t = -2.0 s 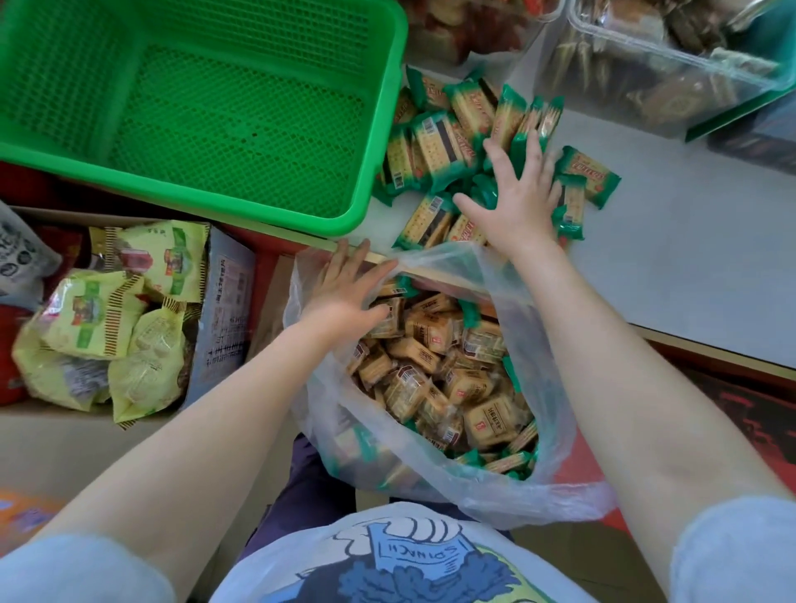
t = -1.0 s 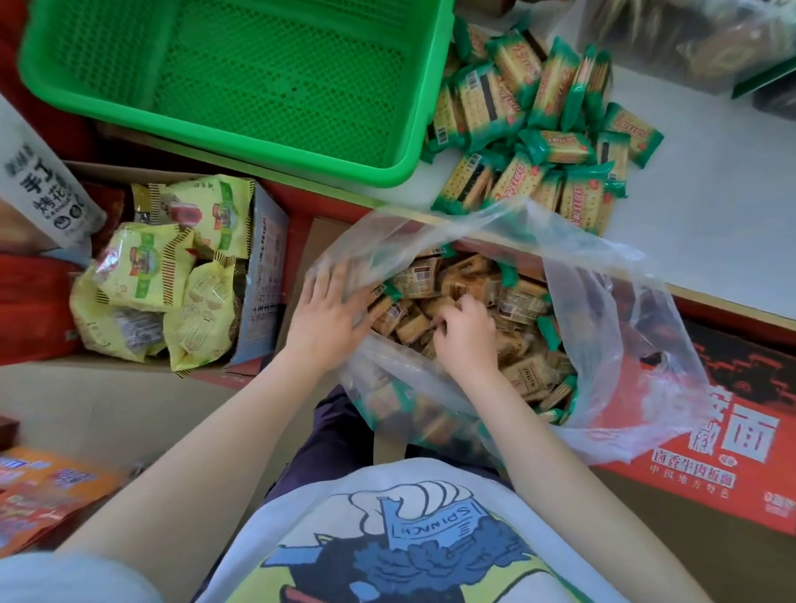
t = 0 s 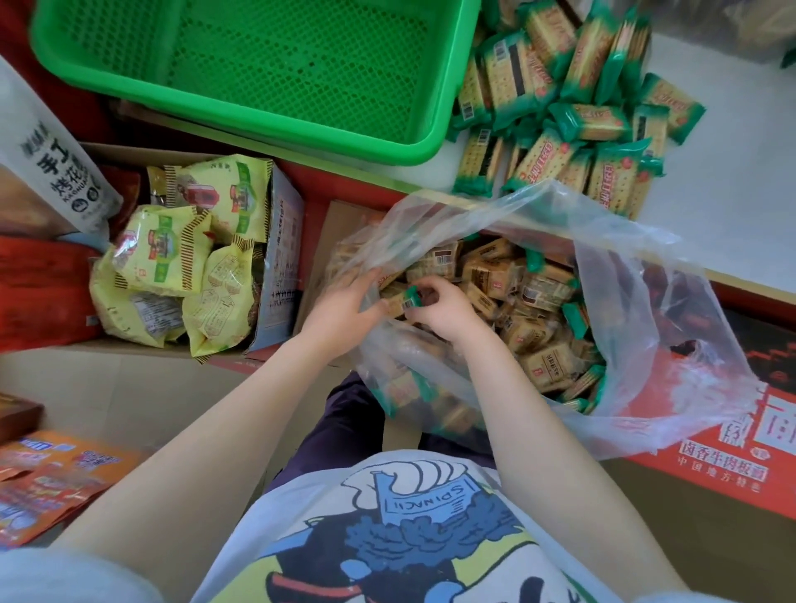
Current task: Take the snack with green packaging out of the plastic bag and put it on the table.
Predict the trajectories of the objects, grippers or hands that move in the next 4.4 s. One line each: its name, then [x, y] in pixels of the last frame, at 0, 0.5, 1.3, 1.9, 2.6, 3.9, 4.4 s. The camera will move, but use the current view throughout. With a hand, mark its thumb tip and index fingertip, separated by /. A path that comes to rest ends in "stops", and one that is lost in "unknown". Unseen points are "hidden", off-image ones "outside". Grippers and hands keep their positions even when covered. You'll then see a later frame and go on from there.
green-edged cracker packet: [398, 302] [521, 125] [499, 144] stops
green-edged cracker packet: hidden hidden hidden [392, 267] [389, 287] [533, 84] [533, 84]
green-edged cracker packet: hidden hidden hidden hidden hidden [445, 228] [445, 246]
left hand: [388, 297]/[380, 263] [426, 262]/[438, 225] [372, 273]/[364, 273] [397, 250]/[388, 247] [386, 249]/[377, 252] [431, 254]/[429, 196] [434, 250]/[430, 194]
right hand: [407, 309]/[414, 283] [531, 154]/[543, 156] [419, 318]/[396, 304] [412, 253]/[383, 219] [387, 284]/[403, 273] [481, 255]/[482, 227] [452, 239]/[464, 241]

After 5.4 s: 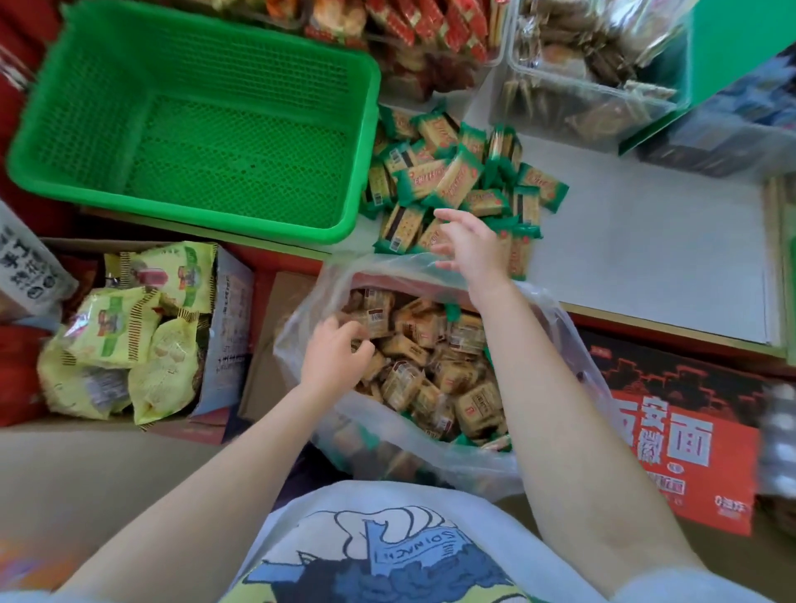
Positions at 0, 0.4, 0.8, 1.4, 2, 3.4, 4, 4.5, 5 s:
clear plastic bag of snacks: [435, 373] [437, 365] [442, 365] [437, 367] [428, 400] [439, 360] [444, 356] [428, 378] [428, 378]
green-edged cracker packet: hidden hidden [383, 430] [377, 417] [438, 351] [516, 189] stops
green-edged cracker packet: hidden hidden hidden hidden hidden [367, 426] [356, 439] [425, 336] [498, 200]
left hand: [365, 338]/[366, 334] [390, 406]/[381, 416] [367, 441]/[357, 438] [354, 446]/[348, 443] [430, 340]/[432, 341] [341, 420]/[282, 446] [332, 460]/[328, 452] [355, 361]/[323, 322] [433, 315]/[420, 274]
right hand: [449, 228]/[432, 213] [440, 402]/[424, 402] [406, 429]/[402, 426] [369, 434]/[380, 411] [456, 374]/[448, 379] [382, 428]/[381, 422] [354, 441]/[365, 434] [436, 349]/[434, 347] [494, 238]/[512, 212]

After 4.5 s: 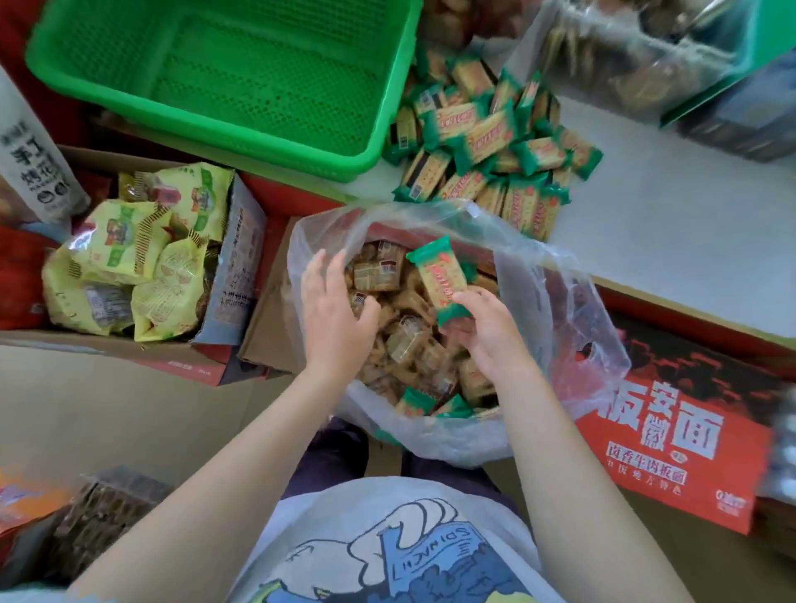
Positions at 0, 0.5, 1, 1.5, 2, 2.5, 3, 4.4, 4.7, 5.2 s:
green-edged cracker packet: [442, 281] [533, 148] [551, 135] stops
green-edged cracker packet: [414, 404] [414, 404] [414, 404] [414, 401] [405, 406] [418, 378] [516, 165] [506, 158] stops
green-edged cracker packet: hidden hidden hidden hidden hidden [451, 415] [451, 415] [441, 421] [453, 402] [504, 179]
left hand: [367, 295]/[338, 252] [451, 264]/[442, 223] [448, 273]/[444, 231] [419, 446]/[394, 405] [402, 458]/[381, 423] [411, 413]/[386, 398] [452, 259]/[446, 221] [423, 455]/[405, 440] [424, 435]/[404, 427] [425, 272]/[421, 221]
right hand: [451, 295]/[449, 294] [524, 188]/[546, 165] [526, 203]/[518, 185] [438, 396]/[439, 395] [407, 408]/[417, 384] [422, 368]/[435, 359] [530, 183]/[547, 182] [441, 433]/[450, 411] [448, 396]/[454, 383] [518, 181]/[536, 185]

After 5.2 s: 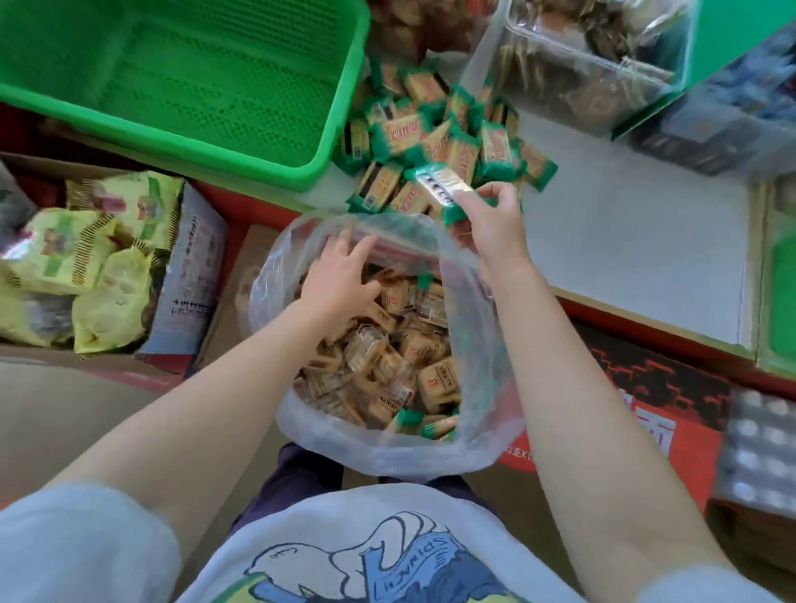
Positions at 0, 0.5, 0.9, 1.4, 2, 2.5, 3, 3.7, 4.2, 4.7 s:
clear plastic bag of snacks: [383, 346] [383, 346] [392, 331] [394, 328] [392, 334] [392, 334] [392, 334] [394, 335] [381, 334] [390, 325]
green-edged cracker packet: [444, 191] [420, 109] stops
green-edged cracker packet: [403, 424] [403, 424] [398, 420] [387, 391] [421, 244] [453, 120] stops
green-edged cracker packet: hidden hidden hidden hidden [438, 418] [438, 418] [441, 414] [418, 400] [466, 227] [411, 201]
left hand: [374, 282]/[370, 232] [381, 283]/[375, 234] [387, 433]/[367, 407] [369, 427]/[350, 428] [421, 227]/[419, 237] [390, 259]/[379, 221] [408, 359]/[404, 345] [399, 406]/[387, 426] [403, 349]/[377, 393] [409, 331]/[389, 379]
right hand: [454, 194]/[473, 197] [412, 280]/[410, 278] [415, 414]/[404, 404] [402, 382]/[411, 370] [432, 267]/[428, 270] [457, 178]/[460, 178] [455, 397]/[448, 396] [423, 395]/[425, 380] [485, 239]/[475, 245] [439, 275]/[435, 276]

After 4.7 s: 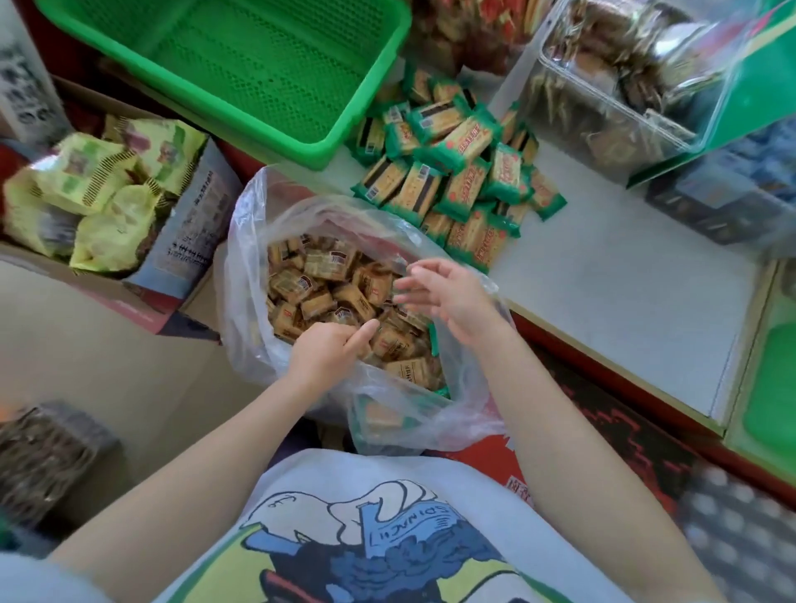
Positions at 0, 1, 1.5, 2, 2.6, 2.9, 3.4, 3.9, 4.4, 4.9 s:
clear plastic bag of snacks: [358, 311] [359, 320] [354, 315] [359, 317] [352, 333] [352, 333] [352, 333] [352, 333] [355, 329] [361, 324]
green-edged cracker packet: [383, 416] [369, 417] [359, 418] [359, 419] [420, 290] [515, 228] [498, 146] stops
left hand: [374, 321]/[342, 359] [357, 412]/[322, 427] [342, 453]/[316, 436] [343, 462]/[312, 440] [417, 293]/[415, 298] [443, 238]/[433, 227] [440, 270]/[428, 239] [399, 316]/[397, 310] [404, 384]/[408, 388] [426, 402]/[426, 384]
right hand: [414, 273]/[410, 274] [390, 414]/[383, 410] [365, 409]/[366, 396] [355, 416]/[370, 395] [436, 299]/[436, 291] [518, 224]/[512, 246] [479, 200]/[494, 174] [431, 334]/[498, 315] [473, 420]/[471, 404] [448, 380]/[475, 389]

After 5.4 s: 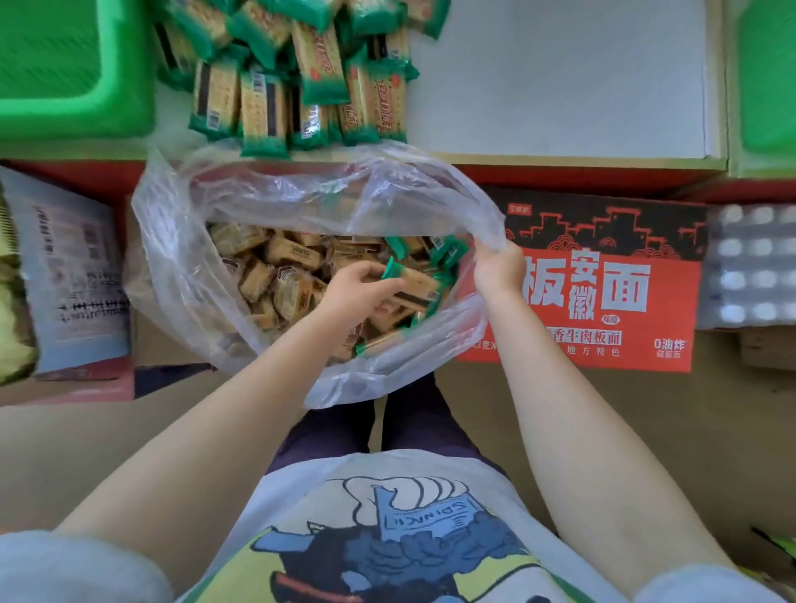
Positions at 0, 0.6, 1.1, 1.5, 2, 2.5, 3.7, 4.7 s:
clear plastic bag of snacks: [317, 267] [297, 284] [301, 264] stops
green-edged cracker packet: [216, 96] [216, 96] [216, 96] [208, 86] [200, 61] [203, 69] stops
green-edged cracker packet: [373, 10] [373, 10] [373, 10] [373, 10] outside outside stops
green-edged cracker packet: [320, 60] [320, 60] [320, 60] [320, 60] [306, 30] stops
green-edged cracker packet: [264, 109] [264, 109] [264, 109] [264, 92] [251, 48] [255, 62] stops
green-edged cracker packet: [414, 285] [384, 213] [343, 11] outside outside outside stops
green-edged cracker packet: hidden [430, 299] [430, 299] [430, 299] [430, 299] [430, 299] [426, 311] [369, 271]
left hand: [404, 280]/[396, 276] [371, 179]/[373, 190] [306, 148]/[266, 99] [291, 133]/[269, 73] [279, 78]/[247, 21] [313, 214]/[313, 211] [360, 300]/[347, 272] [379, 285]/[374, 268]
right hand: [486, 239]/[476, 251] [435, 170]/[440, 174] [356, 19]/[360, 39] [320, 97]/outside [326, 70]/outside [351, 159]/[357, 146] [445, 291]/[426, 288] [400, 244]/[403, 231]

